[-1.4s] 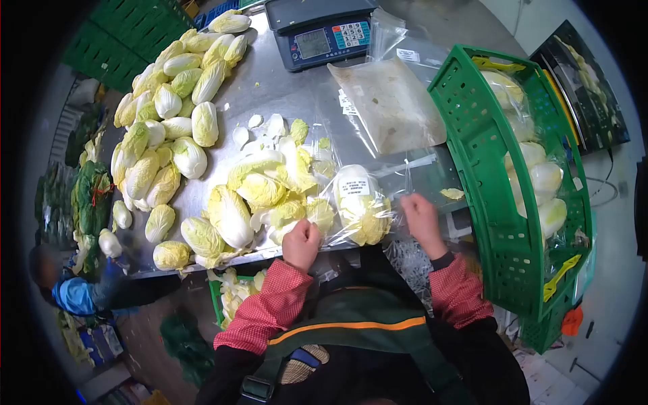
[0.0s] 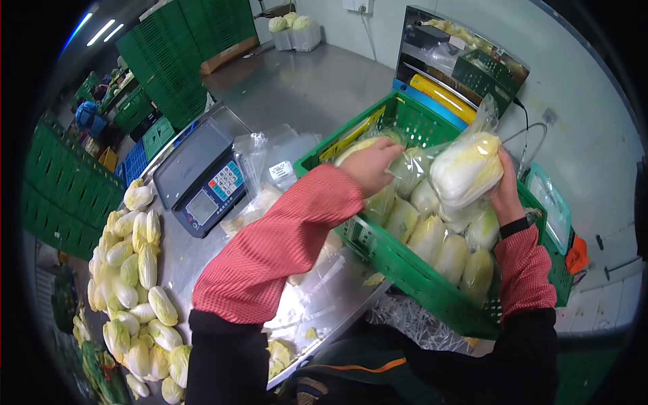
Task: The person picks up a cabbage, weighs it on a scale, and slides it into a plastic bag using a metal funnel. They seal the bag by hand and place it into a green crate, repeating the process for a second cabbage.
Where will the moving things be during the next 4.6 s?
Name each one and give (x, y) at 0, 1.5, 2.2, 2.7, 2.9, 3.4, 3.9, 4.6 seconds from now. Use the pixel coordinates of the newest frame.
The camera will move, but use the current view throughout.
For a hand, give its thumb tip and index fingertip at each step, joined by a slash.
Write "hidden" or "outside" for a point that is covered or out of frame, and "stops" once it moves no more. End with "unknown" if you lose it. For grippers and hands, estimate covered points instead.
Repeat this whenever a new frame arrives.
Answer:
bagged cabbage pack with label: (466, 170) (414, 182) hidden hidden hidden hidden (403, 180) (403, 180)
large yellow-white napa cabbage: (217, 373) (217, 373) (217, 373) (210, 372) (212, 373) (196, 364) (182, 256) (184, 178)
left hand: (390, 171)/(399, 149) (271, 190)/(269, 189) outside (230, 404)/(228, 400) (221, 400)/(213, 395) (202, 386)/(166, 366) (169, 295)/(169, 282) (240, 264)/(228, 257)
right hand: (500, 148)/(483, 140) (428, 164)/(425, 163) (207, 357)/(200, 344) (220, 391)/(201, 362) (215, 388)/(203, 359) (177, 340)/(191, 359) (170, 250)/(175, 250) (186, 162)/(199, 173)

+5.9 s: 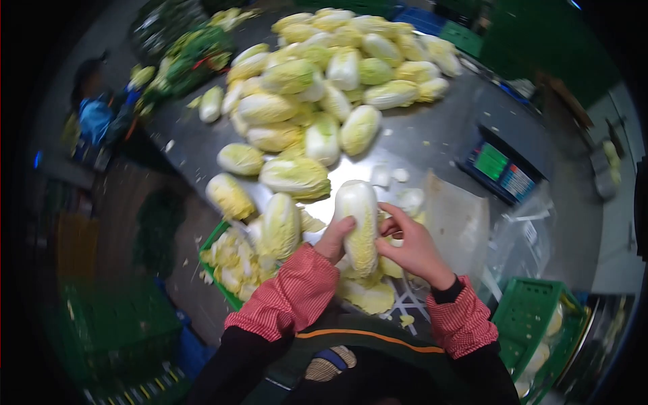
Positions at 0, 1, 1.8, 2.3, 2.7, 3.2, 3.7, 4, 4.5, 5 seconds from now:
large yellow-white napa cabbage: (357, 225) (280, 225) (305, 233) (267, 236) (435, 223) (451, 234) (452, 232) (456, 224) (460, 233) (452, 240)
slim pale green napa cabbage: (335, 101) (335, 101) (335, 101) (335, 101) (335, 101) (335, 101) (344, 106) (364, 108) (503, 223) (470, 223)
left hand: (353, 219)/(366, 204) (262, 211)/(276, 197) (306, 233)/(291, 209) (242, 215)/(276, 204) (384, 196)/(390, 181) (347, 113)/(352, 109) (336, 113)/(347, 100) (364, 88)/(354, 78) (460, 206)/(461, 194) (432, 237)/(457, 220)
right hand: (378, 243)/(381, 208) (302, 242)/(310, 204) (323, 238)/(324, 205) (321, 222)/(325, 193) (438, 222)/(440, 208) (450, 235)/(468, 224) (453, 238)/(465, 233) (455, 211)/(471, 195) (514, 217)/(506, 208) (462, 237)/(479, 222)

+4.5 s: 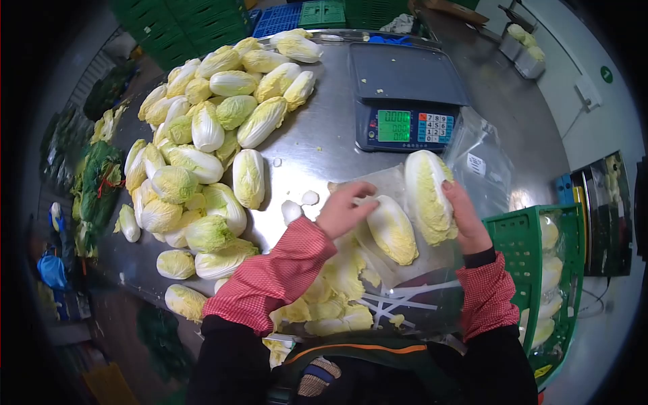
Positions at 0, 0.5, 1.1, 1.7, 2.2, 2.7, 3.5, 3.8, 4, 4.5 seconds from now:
large yellow-white napa cabbage: (391, 230) (383, 242) (387, 238) (429, 332) (432, 344) (443, 346) (440, 340) (438, 339) (441, 340) (444, 330)
slim pale green napa cabbage: (430, 196) (397, 210) (397, 212) (453, 304) (458, 335) (465, 333) (461, 324) (458, 322) (461, 324) (462, 314)
translucent flexible funnel sheet: (390, 225) (377, 218) (379, 229) (432, 299) (437, 332) (444, 334) (438, 326) stops
clear plastic bag with label: hidden hidden hidden (410, 240) (410, 240) (413, 243) (419, 246) (411, 241) (408, 243) (405, 268)
left hand: (375, 205)/(372, 188) (368, 244)/(383, 215) (369, 228)/(370, 222) (435, 320)/(437, 314) (443, 298)/(440, 295) (419, 284)/(415, 277) (425, 281)/(425, 278) (425, 279)/(422, 271) (426, 283)/(423, 276) (415, 291)/(412, 292)
right hand: (441, 182)/(429, 174) (399, 227)/(410, 199) (388, 232)/(409, 207) (434, 340)/(472, 291) (440, 367)/(470, 326) (455, 366)/(476, 322) (458, 358)/(472, 312) (456, 357)/(468, 312) (457, 358)/(470, 314) (459, 344)/(472, 301)

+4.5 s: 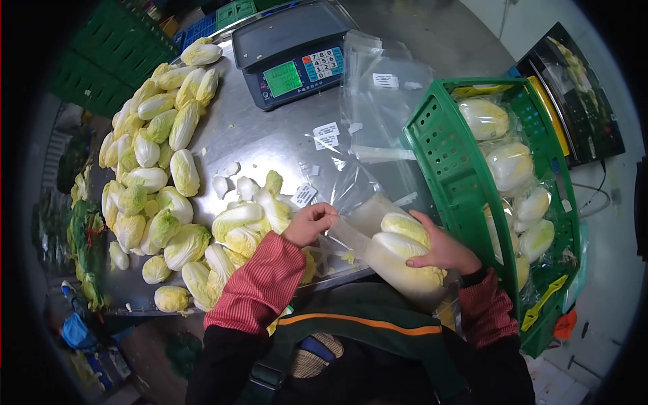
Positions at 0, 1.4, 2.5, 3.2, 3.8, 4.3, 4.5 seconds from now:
large yellow-white napa cabbage: (405, 257) (304, 177) (322, 237) stops
slim pale green napa cabbage: (407, 231) (339, 161) (348, 230) stops
translucent flexible funnel sheet: (390, 248) (347, 191) (371, 88) (320, 133) stops
clear plastic bag with label: (332, 200) (329, 185) (341, 226) (346, 240) (342, 252) (342, 255) (347, 244)
left hand: (336, 217)/(336, 219) (264, 213)/(289, 224) (323, 299)/(333, 301) (313, 297)/(314, 305) (307, 291)/(311, 303) (306, 290)/(311, 301) (298, 298)/(304, 304)
right hand: (408, 265)/(411, 212) (383, 166)/(385, 178) (472, 225)/(487, 207) (372, 279)/(375, 269) (337, 335)/(339, 331) (336, 343)/(340, 342) (443, 317)/(443, 313)

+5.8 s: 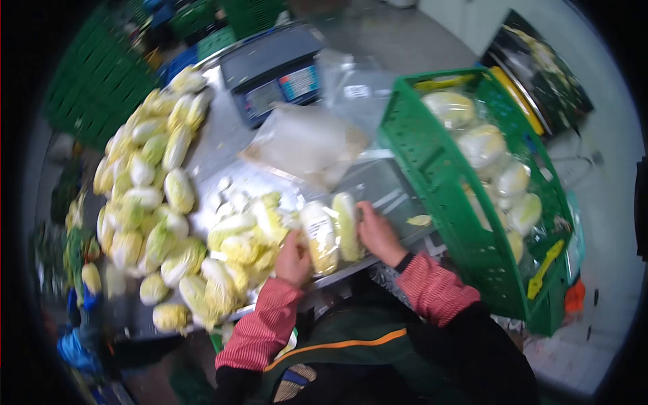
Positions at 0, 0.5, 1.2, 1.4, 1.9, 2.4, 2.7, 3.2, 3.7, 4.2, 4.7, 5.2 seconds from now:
large yellow-white napa cabbage: (320, 238) (354, 173) (511, 182) hidden hidden hidden hidden hidden hidden hidden hidden hidden
slim pale green napa cabbage: (346, 226) (411, 180) (524, 183) hidden hidden hidden hidden hidden hidden hidden hidden hidden
clear plastic bag with label: (332, 233) (385, 176) (536, 164) hidden hidden hidden hidden hidden hidden hidden hidden hidden
bunch of loose cabbage leaves: (248, 238) (248, 238) (248, 238) (248, 238) (248, 238) (253, 242) (249, 240) (205, 275) (200, 299) (187, 274) (205, 337) (232, 352)
left hand: (306, 250)/(298, 231) (277, 188)/(329, 178) (512, 161)/(498, 152) (516, 176)/(514, 159) (237, 262)/(222, 256) (229, 267)/(205, 267) (230, 252)/(211, 255) (181, 317)/(159, 316) (164, 346)/(156, 339) (153, 312)/(138, 315) (161, 356)/(150, 355) (188, 348)/(177, 346)
right hand: (363, 220)/(361, 208) (405, 215)/(433, 169) (513, 183)/(513, 181) (528, 184)/(530, 179) (284, 188)/(293, 164) (250, 224)/(268, 201) (228, 245)/(239, 228) (171, 310)/(167, 289) (174, 340)/(163, 311) (146, 307)/(143, 284) (154, 352)/(150, 340) (185, 309)/(169, 276)

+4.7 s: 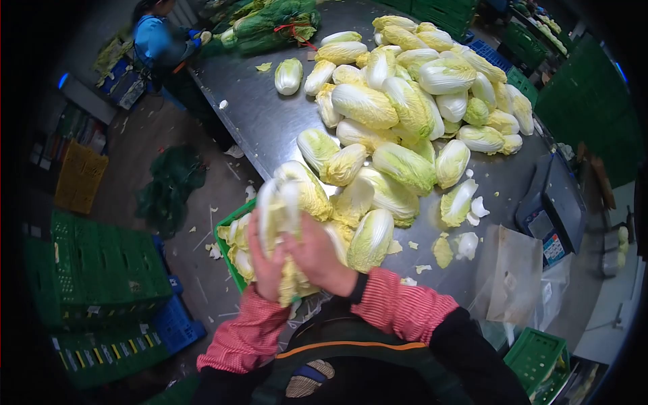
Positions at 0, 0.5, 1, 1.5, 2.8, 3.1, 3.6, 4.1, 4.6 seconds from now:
translucent flexible funnel sheet: (514, 275) (514, 275) (514, 275) (514, 275) (511, 275) (503, 280) (499, 281) (516, 318) (469, 372)
bunch of loose cabbage leaves: (283, 228) (266, 247) (266, 247) (266, 247) hidden hidden hidden hidden hidden
pale green-white napa cabbage: (371, 240) (370, 242) (412, 257) (557, 220) (571, 215) (526, 258) (504, 281) (528, 321) (479, 370)
left hand: (281, 242)/(258, 209) (289, 245)/(280, 227) (392, 244)/(400, 242) (446, 260)/(448, 257) (501, 263)/(504, 260) (503, 268)/(508, 264) (506, 266)/(514, 257) (474, 318)/(493, 303) (483, 324)/(486, 319)
right hand: (284, 234)/(289, 210) (360, 247)/(394, 215) (425, 258)/(419, 244) (563, 218)/(568, 215) (573, 216)/(582, 215) (528, 272)/(543, 259) (514, 273)/(523, 271) (535, 325)/(546, 320) (479, 382)/(496, 376)

